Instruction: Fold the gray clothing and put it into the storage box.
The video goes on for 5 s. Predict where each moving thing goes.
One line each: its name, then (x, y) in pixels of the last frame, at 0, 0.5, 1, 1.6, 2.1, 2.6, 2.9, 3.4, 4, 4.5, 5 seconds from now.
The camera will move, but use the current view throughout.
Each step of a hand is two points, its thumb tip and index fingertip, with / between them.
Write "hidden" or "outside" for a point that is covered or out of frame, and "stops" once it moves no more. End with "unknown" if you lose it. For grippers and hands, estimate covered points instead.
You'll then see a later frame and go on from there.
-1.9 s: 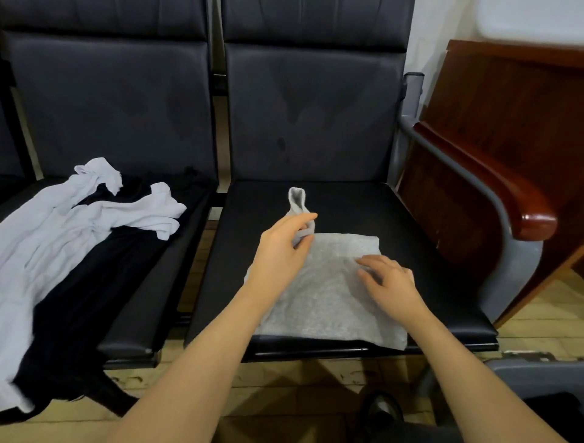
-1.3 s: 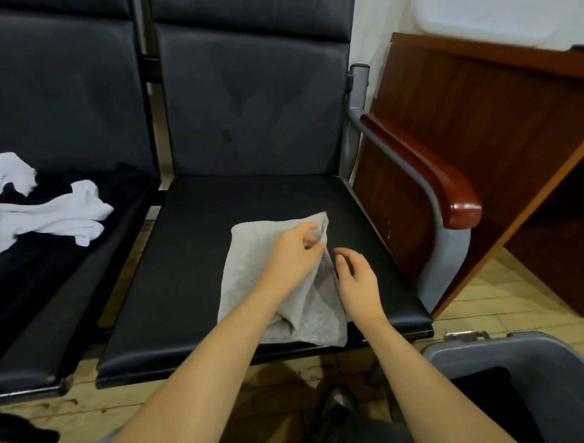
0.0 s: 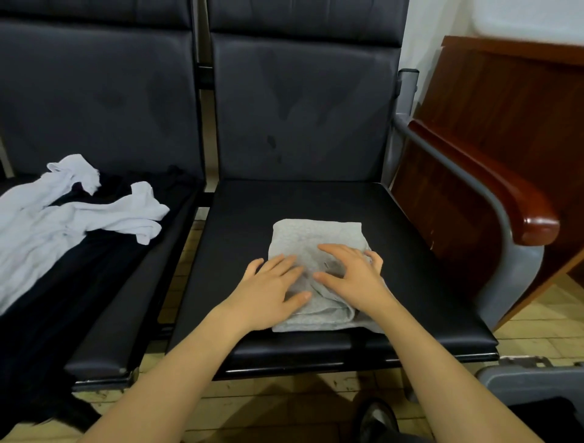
gray garment: (318, 274) (320, 273) (319, 270) (316, 270) (315, 267) (320, 290) (314, 289) (314, 293) (383, 270) outside outside
left hand: (307, 290)/(306, 258) (321, 314)/(320, 279) (318, 312)/(319, 282) (307, 310)/(311, 287) (308, 304)/(307, 278) (298, 273)/(298, 259) (272, 265)/(266, 244) (278, 258)/(288, 240) (344, 225)/(350, 194) outside outside
right hand: (313, 268)/(317, 242) (352, 272)/(341, 265) (334, 284)/(342, 254) (380, 278)/(376, 282) (351, 296)/(348, 269) (353, 280)/(346, 269) (356, 271)/(355, 251) (347, 270)/(337, 250) (445, 240)/(439, 212) outside outside

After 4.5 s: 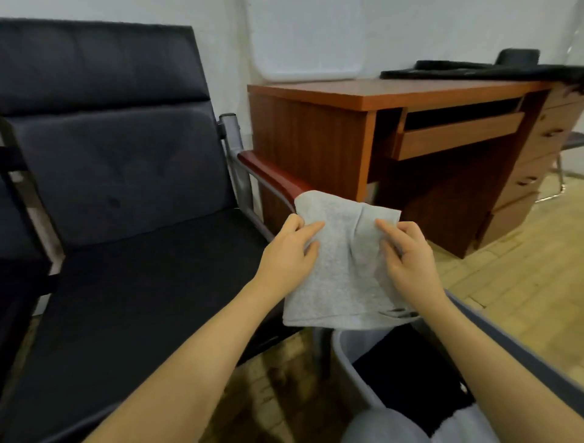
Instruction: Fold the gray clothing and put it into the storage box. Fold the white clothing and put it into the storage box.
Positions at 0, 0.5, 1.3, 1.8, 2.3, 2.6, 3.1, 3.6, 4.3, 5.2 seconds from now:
gray garment: (347, 263) (462, 381) outside outside hidden hidden hidden hidden hidden hidden
white tank top: outside outside outside outside outside outside outside outside outside (29, 334)
left hand: (317, 237)/(318, 213) (445, 341)/(451, 327) (477, 393)/(481, 370) (421, 303)/(423, 280) (203, 275)/(207, 246) outside/(7, 307) outside outside outside outside
right hand: (384, 240)/(378, 217) (499, 381)/(498, 356) (520, 429)/(531, 412) (464, 316)/(463, 297) (266, 256)/(262, 239) (76, 284)/(77, 268) outside outside outside outside

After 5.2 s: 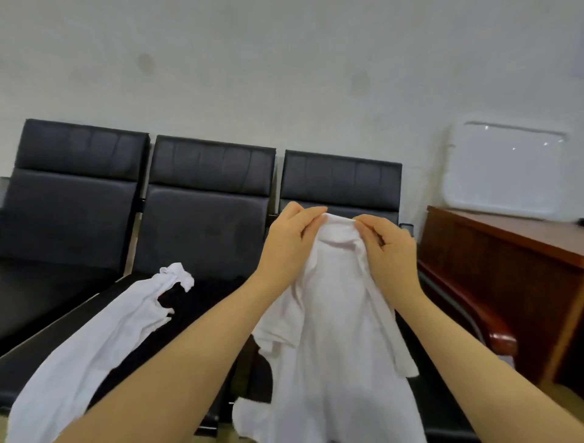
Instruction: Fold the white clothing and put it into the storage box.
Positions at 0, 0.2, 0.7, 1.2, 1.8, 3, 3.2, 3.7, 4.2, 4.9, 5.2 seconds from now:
white tank top: (333, 338) (362, 357) (345, 365) (337, 401) (337, 413) (346, 378) (337, 377) (327, 378) (338, 377) (330, 382) (330, 384)
left hand: (317, 217)/(321, 208) (345, 231)/(350, 221) (336, 270)/(341, 265) (326, 303)/(325, 294) (320, 377)/(309, 352) (343, 382)/(334, 365) (319, 373)/(311, 352) (323, 371)/(315, 359) (348, 401)/(339, 389) (309, 386)/(306, 374) (304, 391)/(303, 385)
right hand: (361, 225)/(349, 219) (391, 241)/(381, 233) (365, 282)/(360, 279) (346, 352)/(342, 338) (352, 367)/(348, 351) (358, 368)/(359, 357) (356, 359)/(355, 351) (334, 360)/(326, 353) (355, 355)/(353, 353) (360, 362)/(355, 350) (359, 361)/(354, 349)

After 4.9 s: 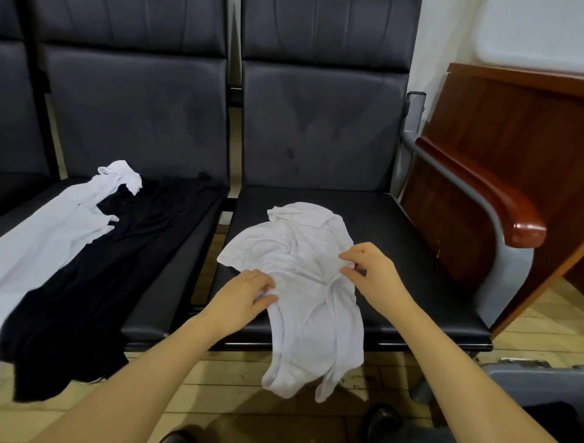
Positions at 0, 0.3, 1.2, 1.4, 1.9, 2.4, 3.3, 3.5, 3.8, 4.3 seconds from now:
white tank top: (306, 288) (304, 290) (296, 291) (296, 294) (281, 296) (313, 293) (307, 289) (297, 291) (292, 288) (315, 223)
left hand: (277, 295)/(276, 281) (273, 300)/(273, 292) (298, 221)/(292, 219) (302, 219)/(297, 218) (280, 211)/(278, 213) (317, 245)/(312, 233) (267, 216)/(272, 223) (260, 211)/(272, 206) (247, 182)/(256, 173) outside
right hand: (341, 265)/(337, 252) (341, 265)/(335, 251) (350, 233)/(332, 233) (304, 245)/(318, 233) (291, 239)/(291, 243) (327, 238)/(323, 236) (336, 240)/(328, 235) (337, 238)/(333, 227) (363, 211)/(357, 204) (490, 15)/(479, 0)

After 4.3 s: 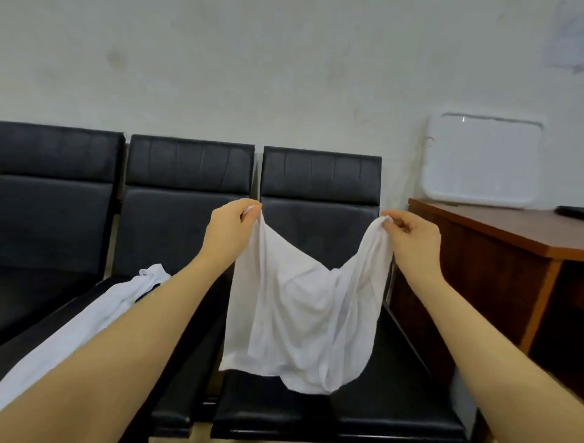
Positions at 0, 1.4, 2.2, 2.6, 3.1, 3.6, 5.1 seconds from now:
white tank top: (308, 320) (323, 352) (326, 384) (323, 389) (323, 388) (323, 399) (305, 410)
left hand: (253, 206)/(258, 201) (236, 254)/(244, 249) (235, 284)/(242, 277) (258, 303)/(253, 304) (244, 279)/(245, 287) (251, 287)/(252, 286) (269, 343)/(266, 341)
right hand: (388, 217)/(384, 209) (413, 261)/(414, 253) (400, 291)/(395, 293) (397, 312)/(396, 313) (402, 309)/(405, 311) (412, 307)/(414, 310) (354, 354)/(351, 349)

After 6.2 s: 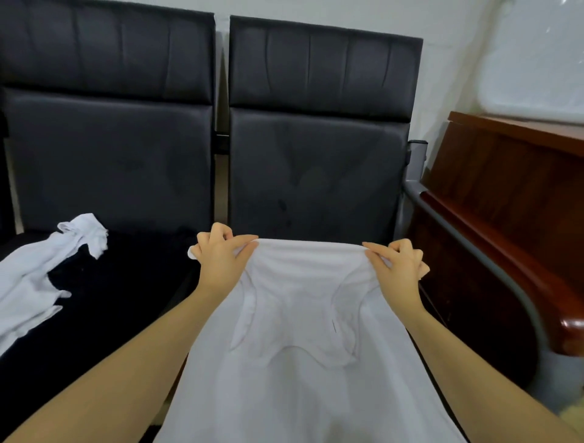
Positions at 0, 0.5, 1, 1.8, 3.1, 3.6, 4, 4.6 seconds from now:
white tank top: (301, 347) (315, 411) (310, 432) (299, 388) (285, 408) (335, 416) (347, 408) (327, 386)
left hand: (252, 240)/(254, 236) (234, 311)/(231, 313) (235, 419)/(226, 432) (256, 358)/(244, 327) (250, 334)/(258, 305) (362, 336)/(372, 322) (338, 341)/(335, 322) (304, 352)/(307, 329)
right hand: (370, 250)/(364, 243) (400, 337)/(393, 334) (413, 414)/(405, 400) (335, 364)/(340, 341) (318, 366)/(311, 346) (377, 371)/(368, 361) (377, 361)/(369, 345) (355, 345)/(355, 327)

